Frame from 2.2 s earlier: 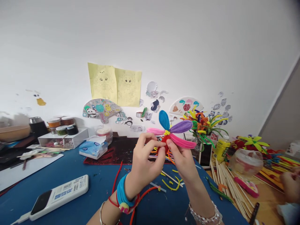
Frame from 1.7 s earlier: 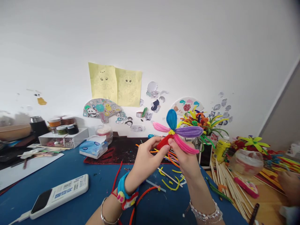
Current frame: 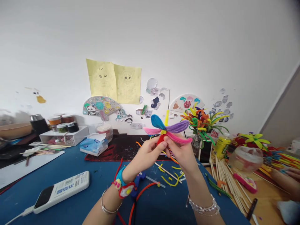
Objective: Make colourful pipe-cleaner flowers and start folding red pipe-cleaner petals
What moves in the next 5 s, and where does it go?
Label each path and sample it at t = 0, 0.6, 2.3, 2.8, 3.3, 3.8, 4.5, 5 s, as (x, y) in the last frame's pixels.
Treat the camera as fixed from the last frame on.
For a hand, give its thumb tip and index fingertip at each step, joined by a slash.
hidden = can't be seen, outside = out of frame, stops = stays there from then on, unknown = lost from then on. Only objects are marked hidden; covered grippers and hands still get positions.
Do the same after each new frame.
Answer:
multicoloured five-petal pipe-cleaner flower: (164, 133) (123, 117) (148, 143) (150, 147) (153, 156) stops
blue hot glue gun: (138, 180) (132, 175) hidden (177, 197) (180, 197) stops
left hand: (168, 142)/(171, 149) (124, 126)/(129, 133) (144, 154)/(148, 162) (147, 165)/(155, 162) (149, 174)/(157, 168) (149, 178)/(157, 171) (149, 178)/(157, 171) (149, 173)/(158, 167)
right hand: (165, 138)/(163, 137) (130, 180)/(140, 183) unknown

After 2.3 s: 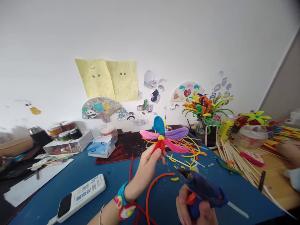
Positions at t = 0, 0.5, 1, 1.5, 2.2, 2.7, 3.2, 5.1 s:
multicoloured five-petal pipe-cleaner flower: (161, 137) (165, 141) (170, 149) (171, 152) (171, 152) (170, 150) (160, 141) (143, 132)
blue hot glue gun: hidden (204, 185) (206, 185) (208, 184) (206, 185) (207, 185) (211, 185) (158, 181)
left hand: (160, 148)/(165, 157) (166, 160)/(173, 155) (170, 168)/(177, 161) (170, 171)/(177, 163) (170, 172)/(177, 163) (169, 167)/(177, 160) (162, 160)/(164, 150) (147, 153)/(146, 140)

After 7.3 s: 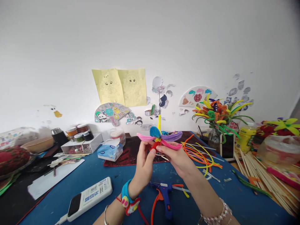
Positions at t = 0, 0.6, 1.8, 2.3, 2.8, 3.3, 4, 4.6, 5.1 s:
multicoloured five-petal pipe-cleaner flower: (157, 139) (145, 135) (162, 125) (155, 130) (153, 135) (146, 141) (153, 136) stops
left hand: (155, 148)/(155, 144) (149, 141)/(148, 138) (149, 153)/(152, 150) (158, 148)/(161, 148) (152, 144)/(152, 141) (150, 144)/(150, 147) (152, 145)/(155, 142) (159, 146)/(158, 147) (158, 148)/(159, 153)
right hand: (157, 147)/(155, 143) (148, 141)/(149, 143) (165, 132)/(166, 136) (158, 137)/(157, 139) (155, 142)/(151, 138) (150, 148)/(148, 148) (156, 144)/(154, 142) (156, 142)/(155, 140) (158, 138)/(156, 140)

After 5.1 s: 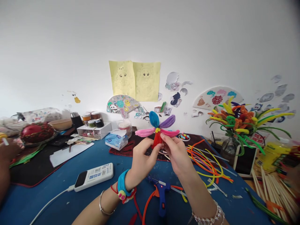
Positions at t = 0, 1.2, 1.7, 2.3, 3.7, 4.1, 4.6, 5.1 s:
multicoloured five-petal pipe-cleaner flower: (157, 130) (154, 130) (154, 130) (151, 133) (144, 131) (146, 131) (151, 135) (151, 136)
left hand: (161, 145)/(160, 149) (155, 138)/(153, 137) (117, 121)/(117, 131) (152, 136)/(153, 136) (145, 133)/(143, 137) (146, 134)/(147, 136) (152, 139)/(151, 142) (153, 138)/(155, 138)
right hand: (161, 134)/(160, 137) (156, 138)/(153, 136) (155, 138)/(153, 139) (152, 141)/(149, 137) (143, 148)/(143, 150) (158, 140)/(156, 141) (151, 143)/(149, 137) (154, 140)/(153, 135)

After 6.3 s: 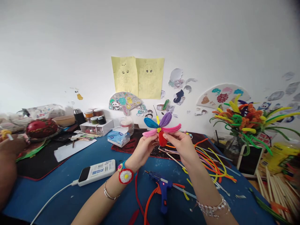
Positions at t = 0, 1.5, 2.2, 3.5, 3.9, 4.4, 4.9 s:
left hand: (158, 135)/(161, 135) (159, 139)/(161, 138) (160, 139)/(160, 132) (162, 140)/(161, 133) (153, 133)/(155, 136) (146, 127)/(145, 136) (144, 124)/(148, 135)
right hand: (164, 134)/(162, 132) (162, 134)/(160, 131) (163, 136)/(162, 134) (164, 134)/(163, 134) (161, 134)/(156, 139) (166, 141)/(164, 128) (161, 139)/(157, 137)

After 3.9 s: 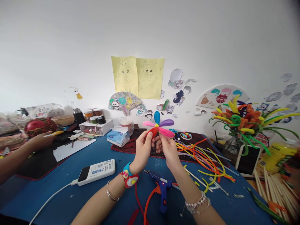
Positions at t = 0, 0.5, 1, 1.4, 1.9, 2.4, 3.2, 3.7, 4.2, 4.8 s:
multicoloured five-petal pipe-cleaner flower: (157, 126) (157, 129) (158, 128) (157, 127) (156, 128) (179, 117) (191, 116) (186, 112) (179, 115) (171, 120)
left hand: (153, 133)/(155, 136) (146, 127)/(145, 136) (145, 125)/(148, 135) (145, 125)/(145, 137) (142, 126)/(147, 139) (165, 140)/(166, 146) (167, 142)/(172, 154) (163, 139)/(164, 143) (161, 139)/(161, 139) (161, 141)/(163, 141)
right hand: (161, 134)/(156, 139) (166, 141)/(164, 128) (161, 139)/(157, 137) (161, 140)/(156, 139) (160, 140)/(156, 139) (169, 131)/(167, 129) (183, 126)/(183, 127) (167, 130)/(163, 127) (162, 135)/(164, 135) (161, 135)/(155, 131)

